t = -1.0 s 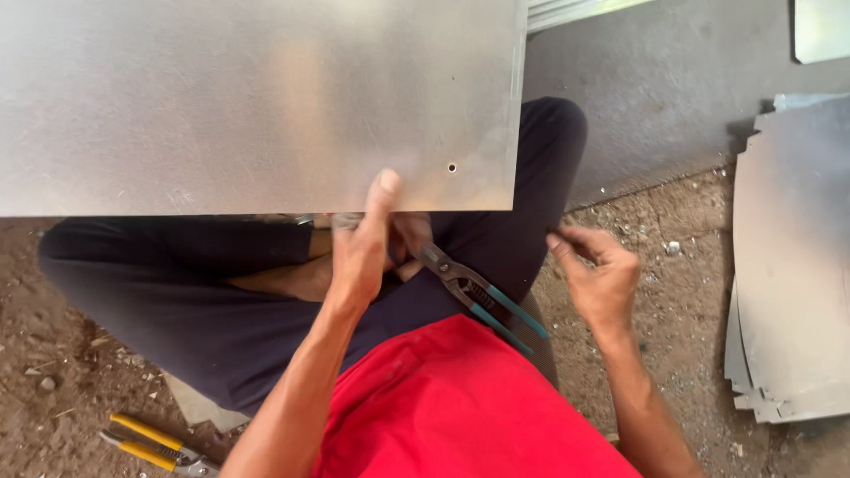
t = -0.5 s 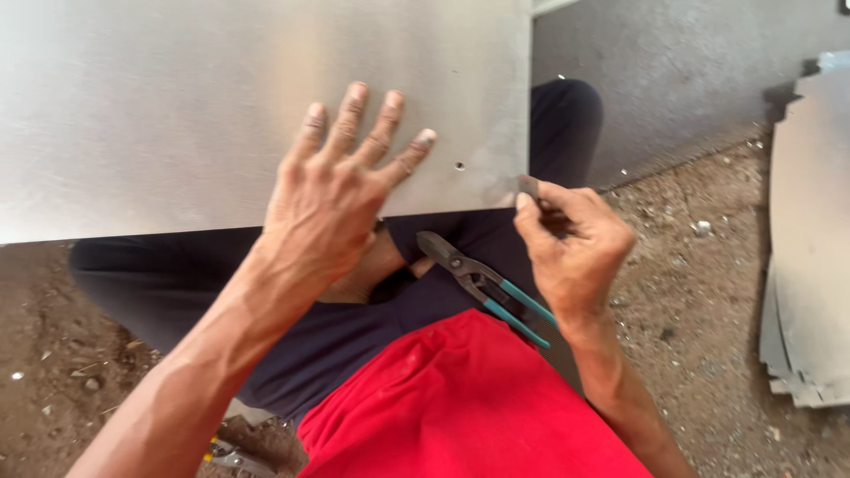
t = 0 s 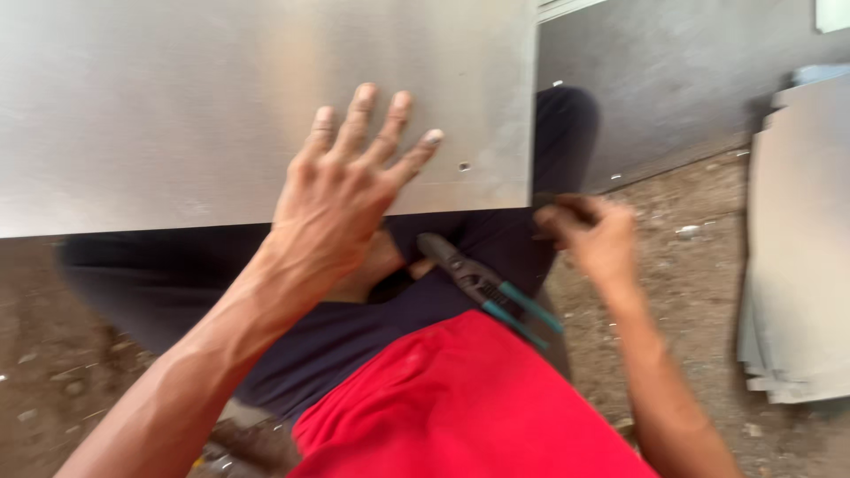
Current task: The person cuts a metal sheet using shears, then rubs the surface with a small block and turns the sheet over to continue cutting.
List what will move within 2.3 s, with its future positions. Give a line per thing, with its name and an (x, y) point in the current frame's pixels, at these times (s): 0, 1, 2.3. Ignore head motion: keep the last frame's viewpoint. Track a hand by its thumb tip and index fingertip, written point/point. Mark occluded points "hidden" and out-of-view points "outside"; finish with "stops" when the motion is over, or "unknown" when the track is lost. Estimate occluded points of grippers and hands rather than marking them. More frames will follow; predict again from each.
large metal sheet with a hole: (276, 109) (370, 109) (184, 157)
teal-handled shears: (481, 283) (537, 260) (407, 287)
left hand: (376, 181)/(440, 138) (487, 176)/(495, 174) (175, 286)/(183, 279)
right hand: (546, 212)/(555, 199) (526, 355)/(494, 304) (481, 304)/(470, 303)

